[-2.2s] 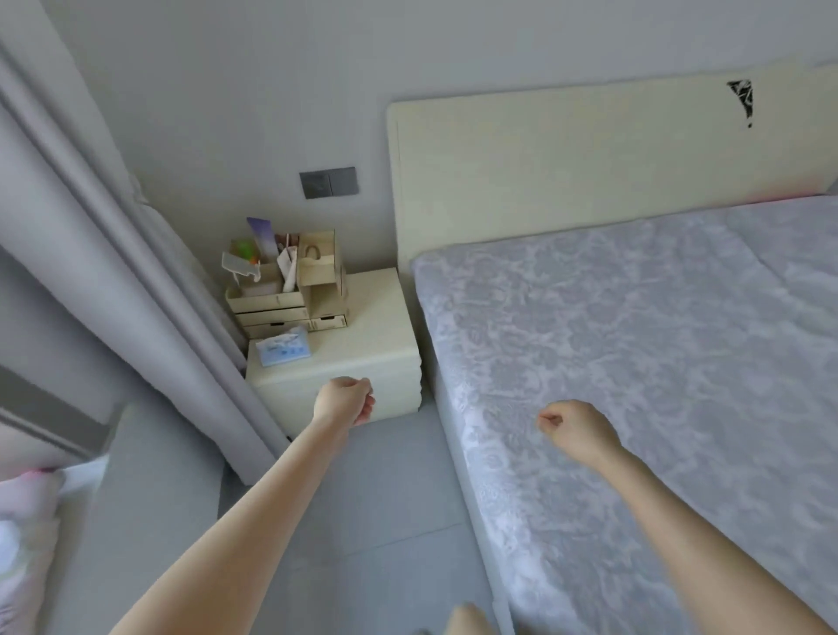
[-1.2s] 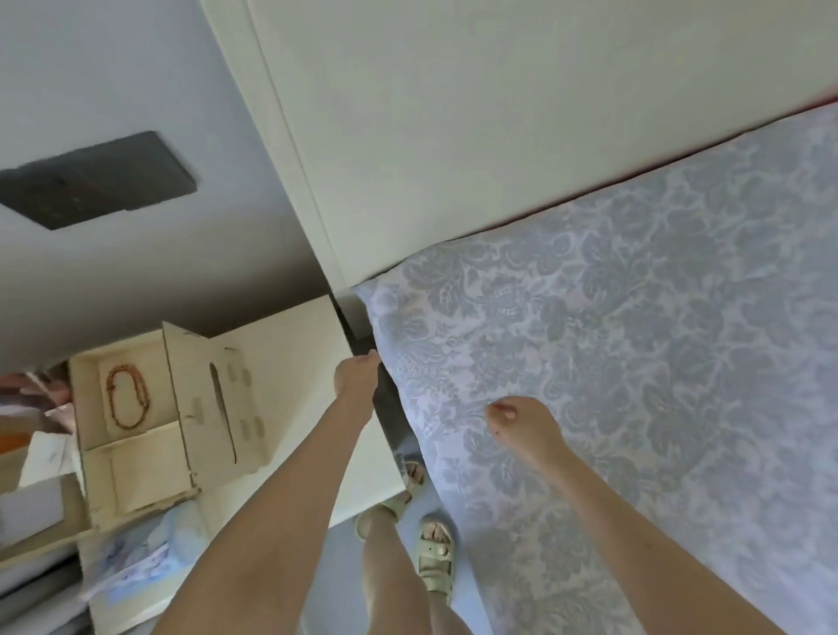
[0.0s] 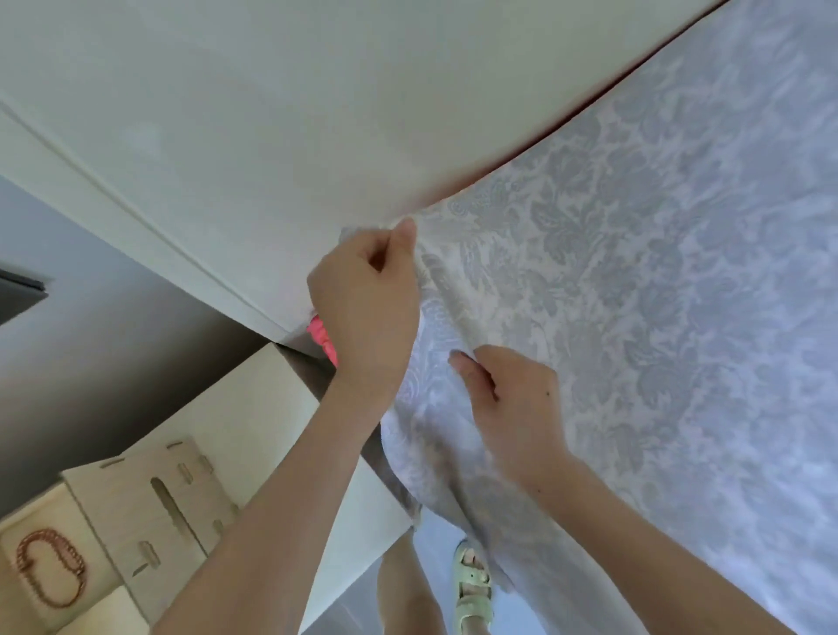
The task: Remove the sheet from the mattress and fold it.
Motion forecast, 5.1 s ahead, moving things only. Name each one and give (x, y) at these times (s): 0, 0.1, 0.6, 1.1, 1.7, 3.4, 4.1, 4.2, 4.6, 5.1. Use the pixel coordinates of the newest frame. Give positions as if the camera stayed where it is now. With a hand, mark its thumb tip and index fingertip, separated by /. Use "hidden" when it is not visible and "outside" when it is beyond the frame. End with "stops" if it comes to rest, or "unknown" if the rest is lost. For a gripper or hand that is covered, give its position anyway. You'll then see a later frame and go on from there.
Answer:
grey floral bed sheet: (642, 314) (725, 325) (766, 364) (766, 364) (766, 364) outside outside outside outside outside
left hand: (402, 216)/(402, 276) (488, 170)/(466, 236) (747, 377)/(709, 363) outside outside outside outside outside outside outside
right hand: (457, 345)/(494, 389) (541, 311)/(577, 367) outside/(813, 554) outside unknown

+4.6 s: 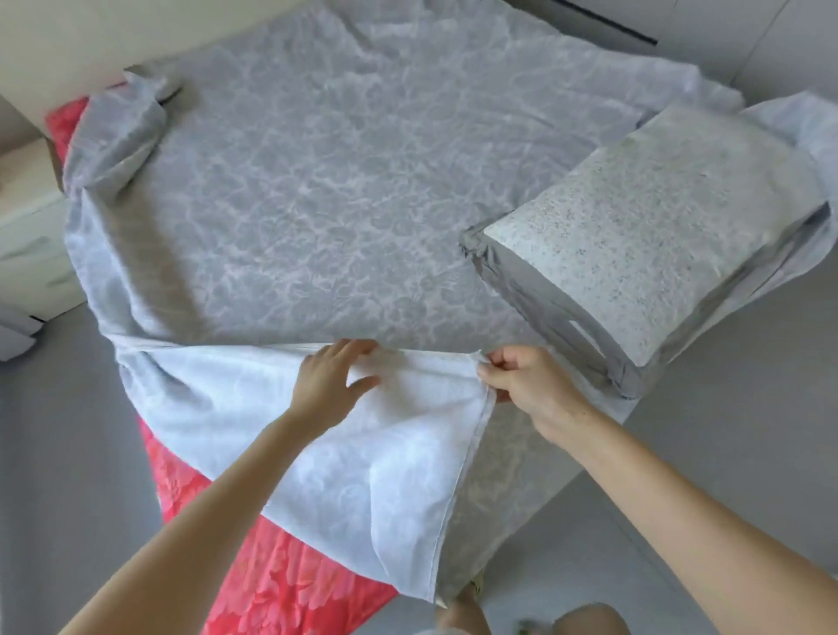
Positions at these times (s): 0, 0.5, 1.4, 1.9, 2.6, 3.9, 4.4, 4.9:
grey floral bed sheet: (340, 223) (426, 192) (545, 116) (542, 107) (665, 48) (461, 178) stops
white speckled pillow with grey trim: (661, 229) (661, 229) (661, 229) (661, 229) (661, 229) (778, 78) outside outside
left hand: (377, 377)/(372, 345) (507, 241)/(505, 241) (725, 124)/(727, 119) (773, 126)/(755, 126) outside (744, 75)/(700, 70) outside outside
right hand: (477, 369)/(474, 377) (833, 310)/(837, 310) outside (835, 143)/outside outside (806, 21)/outside outside outside

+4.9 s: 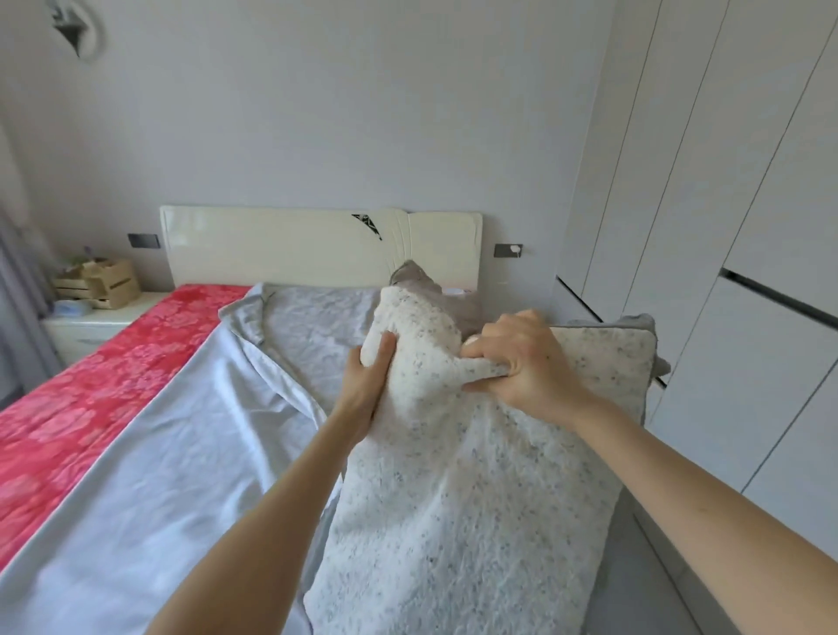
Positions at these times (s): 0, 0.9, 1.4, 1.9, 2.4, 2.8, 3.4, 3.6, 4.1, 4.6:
white speckled pillow with grey trim: (478, 471) (413, 479) (253, 407) outside outside outside outside outside (5, 535) (5, 535)
left hand: (390, 327)/(382, 346) (298, 356)/(280, 387) outside unknown
right hand: (457, 389)/(462, 359) (497, 367)/(515, 360) (252, 203)/(284, 203) outside outside outside outside outside outside outside

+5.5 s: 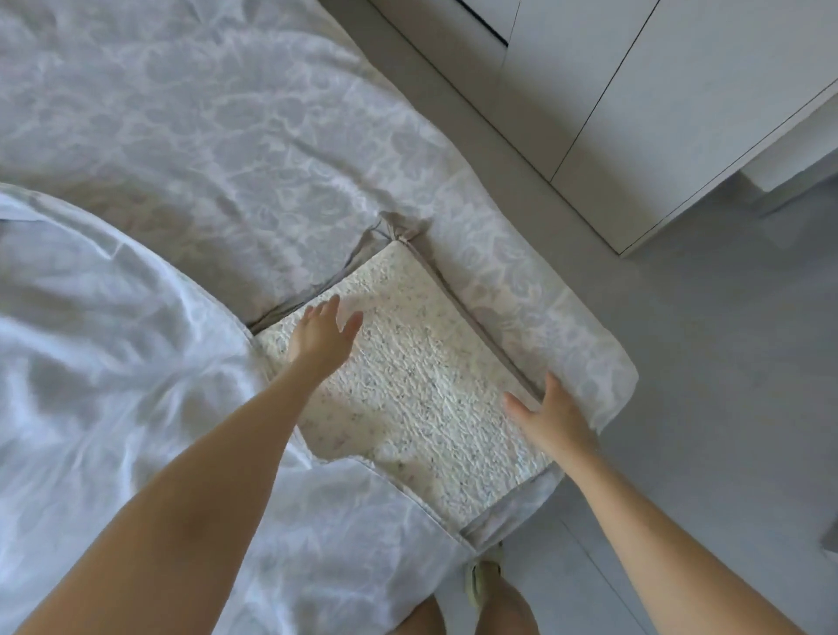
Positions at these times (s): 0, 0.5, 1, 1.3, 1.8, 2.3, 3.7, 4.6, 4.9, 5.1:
white speckled pillow with grey trim: (406, 386) (405, 380) (426, 228) outside hidden hidden hidden hidden hidden hidden
left hand: (360, 313)/(334, 295) (365, 287)/(321, 313) outside/(211, 113) outside unknown
right hand: (500, 390)/(549, 367) (469, 364)/(479, 368) (565, 71)/(586, 146) unknown

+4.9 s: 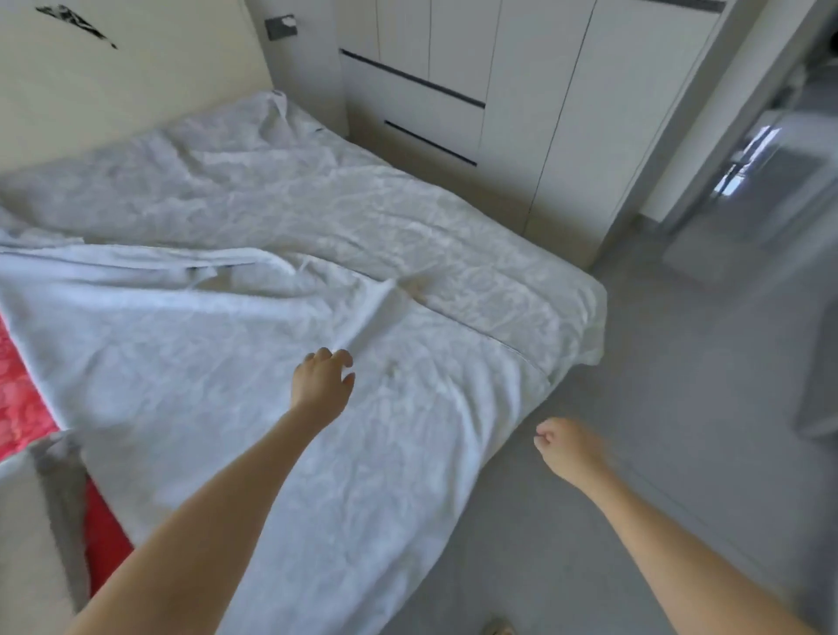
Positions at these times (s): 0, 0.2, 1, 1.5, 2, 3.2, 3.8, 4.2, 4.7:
grey floral bed sheet: (275, 301) (275, 301) (403, 331) (404, 359) (489, 325) (445, 314) (480, 314) (456, 327) (445, 328)
left hand: (348, 368)/(346, 358) (420, 359)/(416, 353) (476, 343)/(476, 337) (456, 294)/(453, 296) (594, 214)/(588, 217) (539, 246)/(535, 250) (557, 206)/(556, 208) (530, 231)/(527, 232) (526, 219)/(521, 220)
right hand: (542, 438)/(539, 453) (589, 417)/(583, 419) (526, 371)/(534, 367) (578, 349)/(586, 343) (671, 307)/(674, 311) (611, 263)/(621, 268) (638, 258)/(651, 255) (606, 278)/(597, 277) (575, 274)/(571, 268)

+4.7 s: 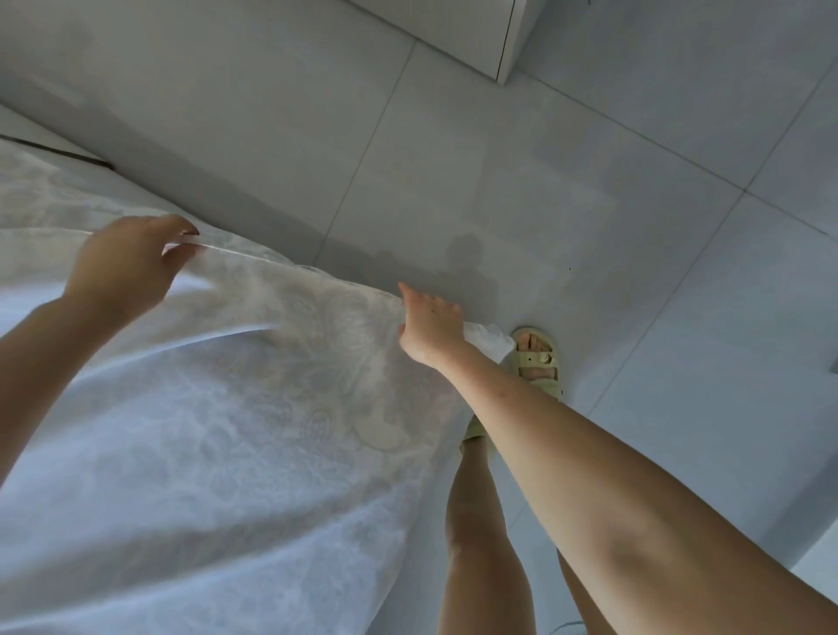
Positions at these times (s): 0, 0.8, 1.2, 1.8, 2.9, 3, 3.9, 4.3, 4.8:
grey floral bed sheet: (223, 419) (164, 413) (94, 388) (94, 388) (94, 388) (94, 388) outside outside outside
left hand: (190, 238)/(184, 233) (187, 178)/(186, 191) (174, 179)/(176, 137) outside outside outside outside outside outside
right hand: (406, 323)/(404, 280) (558, 303)/(569, 312) (477, 259)/(454, 238) outside unknown

